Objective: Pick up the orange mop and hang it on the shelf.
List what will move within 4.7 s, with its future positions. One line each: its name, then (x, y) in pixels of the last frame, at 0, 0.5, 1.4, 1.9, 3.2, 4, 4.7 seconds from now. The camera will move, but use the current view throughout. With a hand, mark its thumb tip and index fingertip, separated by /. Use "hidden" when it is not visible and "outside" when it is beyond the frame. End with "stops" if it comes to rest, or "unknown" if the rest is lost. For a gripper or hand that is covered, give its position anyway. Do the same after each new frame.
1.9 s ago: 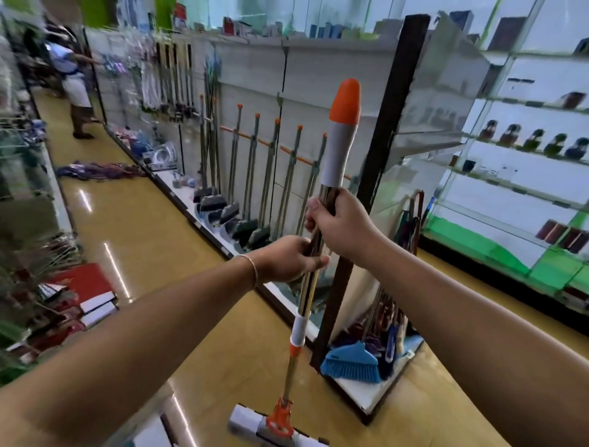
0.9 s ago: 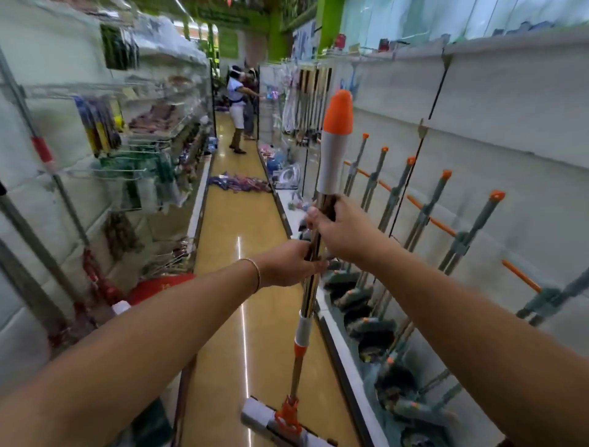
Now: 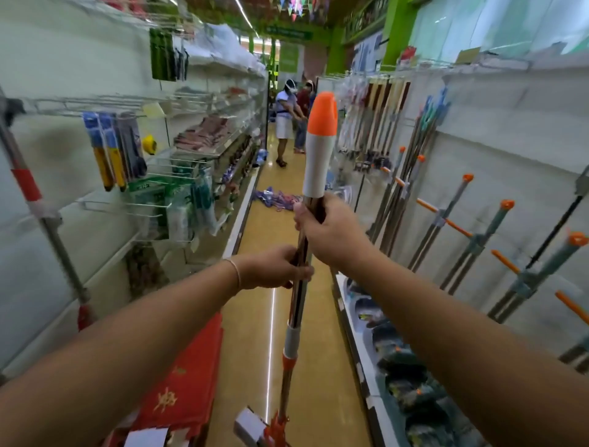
orange and white handled mop: (291, 348) (260, 263) (179, 208) (143, 177) (138, 147) (128, 153) (99, 166)
left hand: (314, 270)/(314, 271) (259, 208)/(253, 209) (154, 149)/(150, 153) (120, 99)/(115, 108) (101, 80)/(93, 80) (80, 83)/(74, 90) (36, 72)/(32, 83)
right hand: (294, 201)/(299, 210) (236, 155)/(246, 163) (121, 93)/(137, 102) (81, 34)/(97, 51) (60, 9)/(70, 26) (29, 15)/(37, 29) outside

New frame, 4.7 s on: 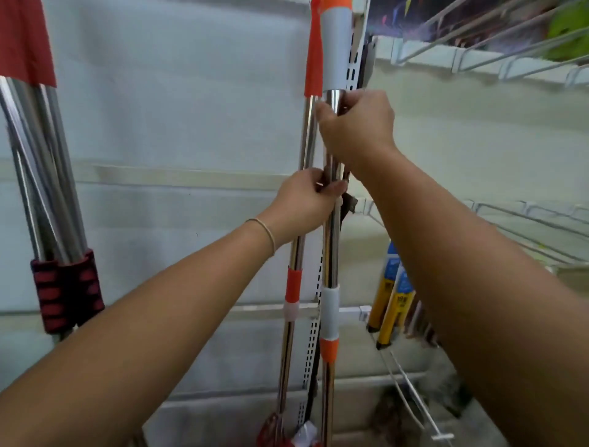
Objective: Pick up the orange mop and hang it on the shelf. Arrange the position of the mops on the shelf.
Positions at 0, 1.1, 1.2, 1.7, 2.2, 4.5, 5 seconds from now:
orange and white handled mop: (329, 323) (331, 332) (331, 326) (331, 318) (335, 314) (302, 344) (312, 376)
left hand: (344, 178)/(337, 190) (344, 288)/(336, 290) (344, 305)/(333, 306) (318, 404)/(318, 388) outside outside outside
right hand: (314, 102)/(319, 121) (323, 197)/(328, 222) (322, 216)/(325, 236) (317, 330)/(321, 329) (317, 432)/(318, 432) unknown

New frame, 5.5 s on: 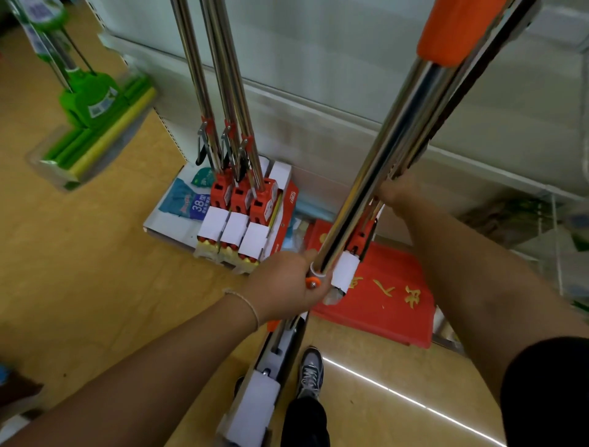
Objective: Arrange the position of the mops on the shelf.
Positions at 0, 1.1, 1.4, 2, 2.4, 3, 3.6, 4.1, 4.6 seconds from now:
orange and white handled mop: (456, 32) outside outside outside outside (482, 2) outside outside outside
red-handled mop with red collar: (405, 161) (426, 93) (424, 93) outside stops
left hand: (332, 272)/(315, 279) (363, 210)/(351, 212) (363, 204)/(352, 205) (360, 207)/(360, 193) (379, 193)/(381, 185) (394, 164)/(388, 161) (444, 82)/(407, 36) (472, 27)/(457, 31) (479, 32)/(467, 40)
right hand: (372, 187)/(377, 184) (387, 165)/(381, 152) (387, 156)/(384, 148) (333, 231)/(339, 207) (354, 201)/(354, 201) (360, 191)/(361, 185) (387, 165)/(387, 160) (379, 142)/(390, 137) (395, 147)/(397, 153)

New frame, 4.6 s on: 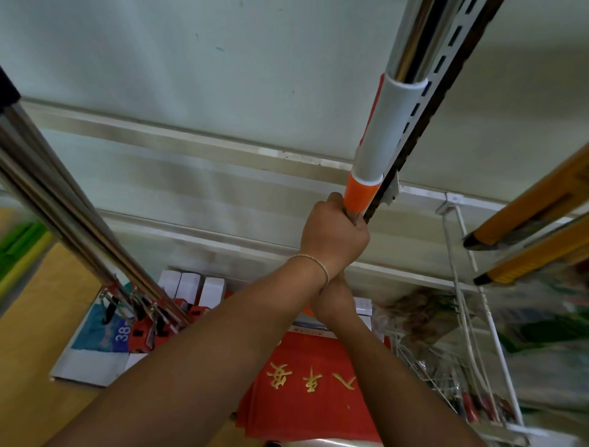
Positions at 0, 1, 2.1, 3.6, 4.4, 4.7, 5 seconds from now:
orange and white handled mop: (366, 175) (357, 177) (337, 189) stops
sponge mop with black and red grip: (46, 217) (46, 217) (50, 63) (162, 96) (104, 95) (77, 75) (49, 72)
sponge mop with black and red grip: (69, 198) (69, 198) (69, 198) (30, 90) outside outside outside
left hand: (355, 212)/(346, 222) (315, 270)/(296, 250) (42, 261)/(54, 251) (88, 264)/(95, 266) (15, 330)/(28, 327) outside outside
right hand: (315, 280)/(319, 281) (308, 299)/(316, 316) (113, 271)/(145, 277) (99, 306)/(106, 302) (44, 375)/(52, 376) (14, 413)/(29, 408) outside

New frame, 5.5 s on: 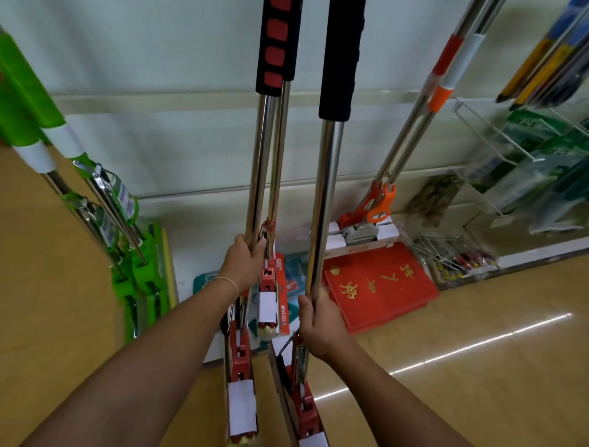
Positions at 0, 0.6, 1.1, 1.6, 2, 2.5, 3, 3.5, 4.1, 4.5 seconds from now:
sponge mop with black and red grip: (274, 60) (266, 61) (267, 63) (263, 61) (268, 66) (259, 78) (267, 87) (265, 84) (259, 85) (245, 89)
sponge mop with black and red grip: (291, 57) (291, 57) (291, 57) (291, 57) (291, 57) (291, 57) (291, 57) (291, 57) (310, 64) (295, 65)
sponge mop with black and red grip: (340, 78) (323, 81) (333, 82) (310, 79) (318, 98) (295, 76) (301, 81) (298, 84) (291, 86) (279, 90)
left hand: (264, 236)/(259, 242) (254, 237)/(248, 243) (253, 237)/(249, 242) (250, 238)/(243, 244) (252, 241)/(245, 245) (273, 229)/(268, 234) (288, 208)/(282, 208) (305, 215)/(276, 194) (297, 217)/(277, 201) (280, 225)/(266, 208)
right hand: (300, 296)/(298, 293) (279, 296)/(280, 299) (293, 297)/(293, 300) (269, 290)/(270, 296) (268, 271)/(268, 273) (276, 238)/(274, 238) (286, 232)/(284, 227) (294, 246)/(288, 252) (292, 222)/(300, 217) (279, 228)/(281, 227)

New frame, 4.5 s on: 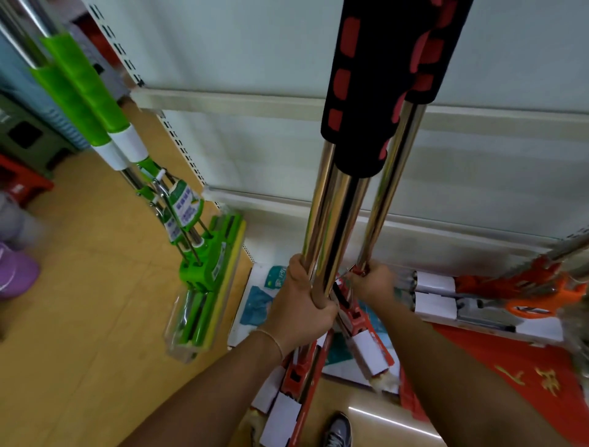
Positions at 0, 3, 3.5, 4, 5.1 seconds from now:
sponge mop with black and red grip: (341, 97) (370, 106) (367, 165) (366, 194) (386, 181)
sponge mop with black and red grip: (431, 65) hidden (332, 274) stops
sponge mop with black and red grip: (373, 115) (417, 119) (420, 123) (424, 128) (387, 107)
left hand: (330, 296)/(319, 266) (356, 325)/(354, 312) unknown

